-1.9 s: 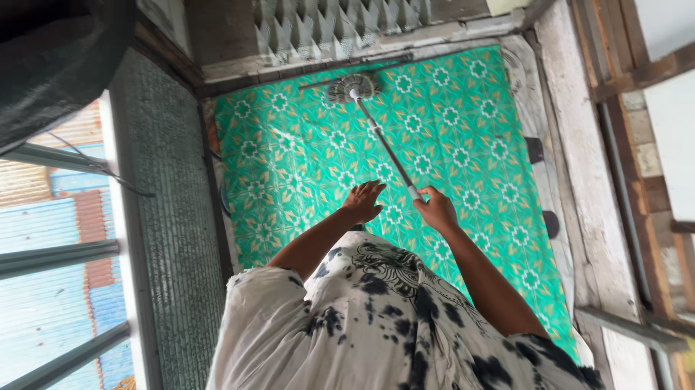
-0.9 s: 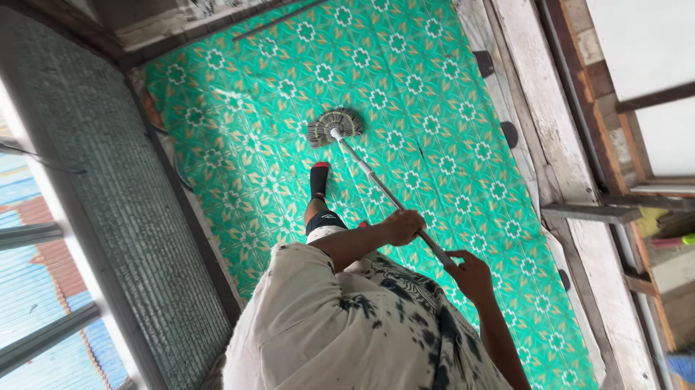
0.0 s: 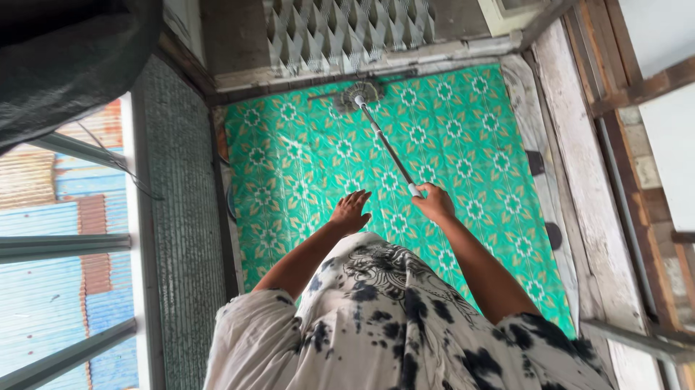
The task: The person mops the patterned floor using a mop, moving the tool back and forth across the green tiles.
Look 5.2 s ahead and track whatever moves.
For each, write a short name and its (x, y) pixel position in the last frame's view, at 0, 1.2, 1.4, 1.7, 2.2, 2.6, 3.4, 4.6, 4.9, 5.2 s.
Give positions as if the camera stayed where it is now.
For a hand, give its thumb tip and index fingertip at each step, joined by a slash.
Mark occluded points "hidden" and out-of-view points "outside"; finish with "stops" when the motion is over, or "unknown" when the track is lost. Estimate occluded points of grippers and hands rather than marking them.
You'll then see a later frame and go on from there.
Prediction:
mop with grey head and metal handle: (377, 129) (402, 180) (392, 145) (388, 125) (415, 206) (427, 244) (429, 175) (418, 210) (414, 235) (414, 269)
left hand: (369, 215)/(369, 191) (421, 249)/(429, 226) (397, 223)/(400, 199) (372, 216)/(368, 193) (442, 280)/(455, 261) (449, 317)/(462, 320) (452, 203)/(457, 195) (383, 261)/(381, 246) (378, 301)/(376, 285) (380, 335)/(379, 318)
right hand: (414, 199)/(418, 190) (444, 272)/(450, 262) (432, 221)/(439, 210) (424, 190)/(430, 180) (475, 318)/(485, 307) (484, 379)/(493, 370) (476, 212)/(475, 215) (466, 253)/(463, 238) (456, 298)/(456, 280) (462, 346)/(463, 321)

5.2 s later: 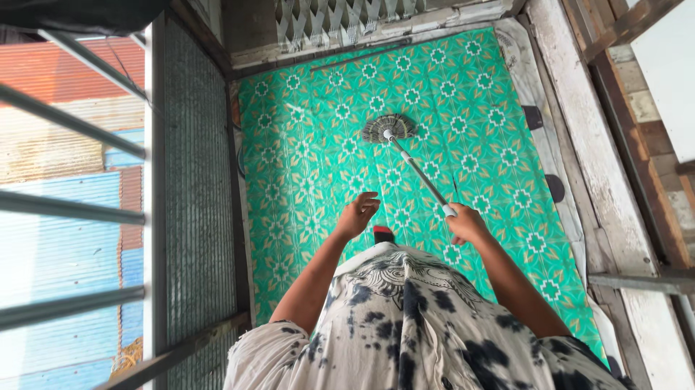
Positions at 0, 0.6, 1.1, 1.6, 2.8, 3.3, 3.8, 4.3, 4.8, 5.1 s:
mop with grey head and metal handle: (405, 156) (408, 251) (433, 350) outside (433, 249) (422, 163) (418, 130) (432, 184) (447, 284) (459, 329)
left hand: (375, 206)/(374, 194) (363, 333)/(363, 320) outside outside (407, 352)/(407, 342) (398, 263)/(397, 256) (379, 244)/(377, 238) (403, 263)/(404, 256) (452, 355)/(454, 346) outside
right hand: (449, 218)/(450, 202) (449, 336)/(454, 322) outside outside (471, 324)/(473, 305) (457, 219)/(459, 217) (452, 182)/(453, 182) (470, 250)/(472, 235) outside/(504, 374) outside

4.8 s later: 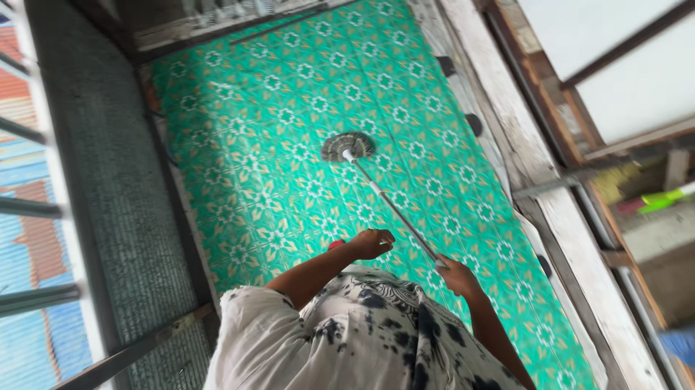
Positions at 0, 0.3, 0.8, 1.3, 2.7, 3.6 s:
mop with grey head and metal handle: (376, 187) (393, 225) (419, 267) (369, 185) (308, 11) outside
left hand: (390, 247)/(391, 240) (426, 298)/(433, 286) (470, 373)/(465, 363) (402, 256)/(404, 249) (339, 56)/(335, 48) (339, 63)/(337, 57)
right hand: (437, 266)/(438, 251) (453, 324)/(454, 308) (486, 386)/(483, 371) (409, 268)/(406, 251) (337, 53)/(327, 45) (350, 65)/(343, 45)

